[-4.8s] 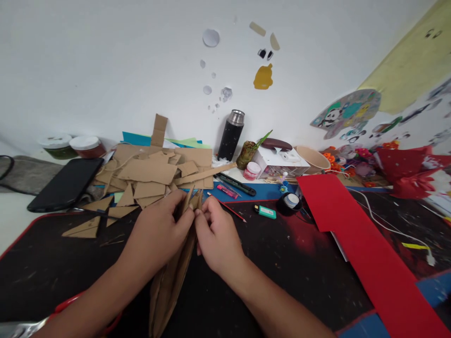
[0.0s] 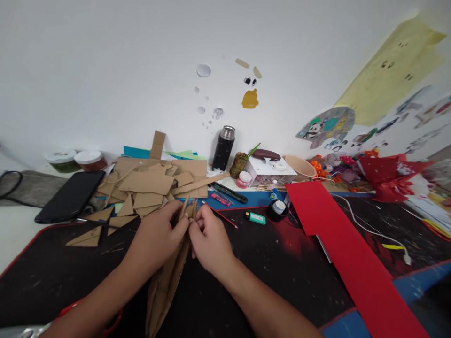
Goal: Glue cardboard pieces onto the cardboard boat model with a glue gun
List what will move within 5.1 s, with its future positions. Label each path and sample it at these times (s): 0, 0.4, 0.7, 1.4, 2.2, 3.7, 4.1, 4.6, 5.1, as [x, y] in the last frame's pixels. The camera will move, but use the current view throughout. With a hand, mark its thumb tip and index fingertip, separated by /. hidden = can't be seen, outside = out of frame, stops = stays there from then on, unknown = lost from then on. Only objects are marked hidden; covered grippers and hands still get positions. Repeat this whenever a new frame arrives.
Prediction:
brown cardboard boat model: [169, 270] [169, 270] [169, 272] [168, 272] [167, 270] [153, 271] [152, 271] [129, 245] [123, 247]
yellow hot glue gun: hidden hidden hidden hidden hidden [188, 243] [188, 243] [169, 235] [170, 235]
left hand: [184, 216]/[180, 223] [185, 217]/[180, 222] [185, 217]/[179, 223] [187, 217]/[180, 223] [185, 214]/[179, 221] [179, 216]/[177, 220] [179, 217]/[178, 221] [145, 189]/[134, 197] [144, 190]/[134, 198]
right hand: [189, 222]/[194, 225] [188, 222]/[193, 226] [189, 222]/[194, 226] [189, 222]/[194, 225] [188, 222]/[193, 226] [192, 208]/[196, 217] [193, 205]/[197, 216] [168, 249]/[175, 228] [173, 250]/[176, 226]

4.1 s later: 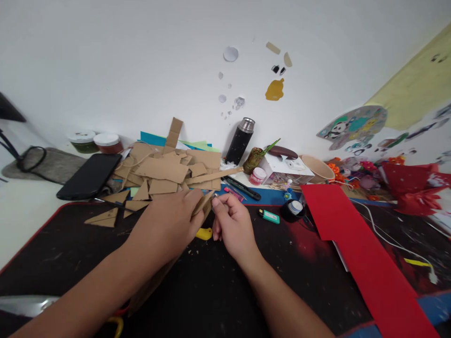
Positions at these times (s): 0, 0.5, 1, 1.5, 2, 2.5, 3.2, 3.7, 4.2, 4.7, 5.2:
brown cardboard boat model: [168, 257] [147, 229] [142, 230] [136, 229] [144, 229] [149, 241] [145, 246] stops
yellow hot glue gun: [202, 233] [183, 223] [182, 223] [199, 210] [224, 196] [221, 200] [219, 205] stops
left hand: [195, 207]/[193, 211] [165, 174]/[154, 181] [164, 175]/[154, 182] [160, 172]/[151, 180] [166, 179]/[164, 186] [175, 185]/[170, 191] [174, 188]/[171, 192] stops
right hand: [212, 196]/[213, 207] [182, 237]/[189, 218] [185, 238]/[189, 215] [195, 217]/[196, 213] [220, 193]/[208, 206] [208, 204]/[208, 234] [203, 209]/[199, 231] [201, 211]/[202, 237] [202, 210]/[199, 233] [205, 209]/[200, 232] [204, 212]/[204, 238]

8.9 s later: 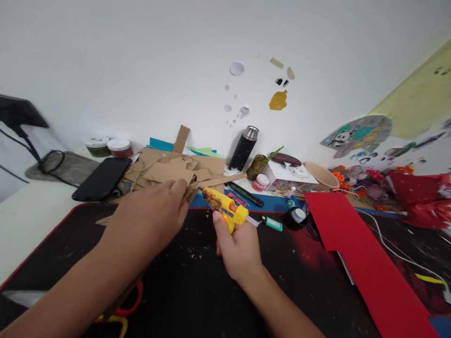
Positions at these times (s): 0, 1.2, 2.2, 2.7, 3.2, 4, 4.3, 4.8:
brown cardboard boat model: [148, 248] [147, 248] [147, 248] [148, 247] [148, 247] [143, 239] [142, 239] [152, 246]
yellow hot glue gun: [227, 207] [227, 206] [225, 207] [224, 207] [227, 206] [212, 218] [203, 222] [180, 241]
left hand: [180, 197]/[177, 201] [180, 194]/[176, 200] [181, 195]/[177, 200] [181, 195]/[178, 199] [180, 196]/[176, 200] [170, 183]/[161, 189] [170, 184]/[162, 191] [182, 191]/[171, 199]
right hand: [213, 211]/[207, 227] [213, 211]/[207, 227] [213, 212]/[207, 228] [211, 212]/[206, 231] [213, 211]/[207, 222] [203, 223]/[206, 221] [196, 230]/[204, 223] [187, 243]/[189, 233]

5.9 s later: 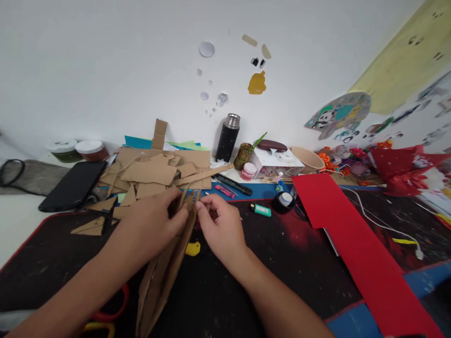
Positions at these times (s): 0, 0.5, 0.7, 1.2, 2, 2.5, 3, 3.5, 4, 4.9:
brown cardboard boat model: [165, 263] [164, 262] [163, 262] [164, 262] [164, 261] [163, 261] [161, 263] [161, 264] [159, 265] [141, 271]
left hand: [184, 205]/[174, 214] [182, 209]/[177, 215] [182, 209]/[178, 215] [184, 209]/[180, 215] [185, 208]/[181, 214] [185, 209]/[183, 215] [184, 208]/[182, 215] [184, 208]/[182, 215] [184, 209]/[183, 215] [182, 211]/[183, 219]
right hand: [197, 204]/[196, 209] [197, 206]/[195, 211] [197, 205]/[196, 212] [198, 205]/[197, 213] [199, 205]/[199, 213] [197, 207]/[200, 215] [196, 208]/[199, 216] [196, 207]/[198, 215] [195, 209]/[198, 216] [191, 214]/[195, 220]

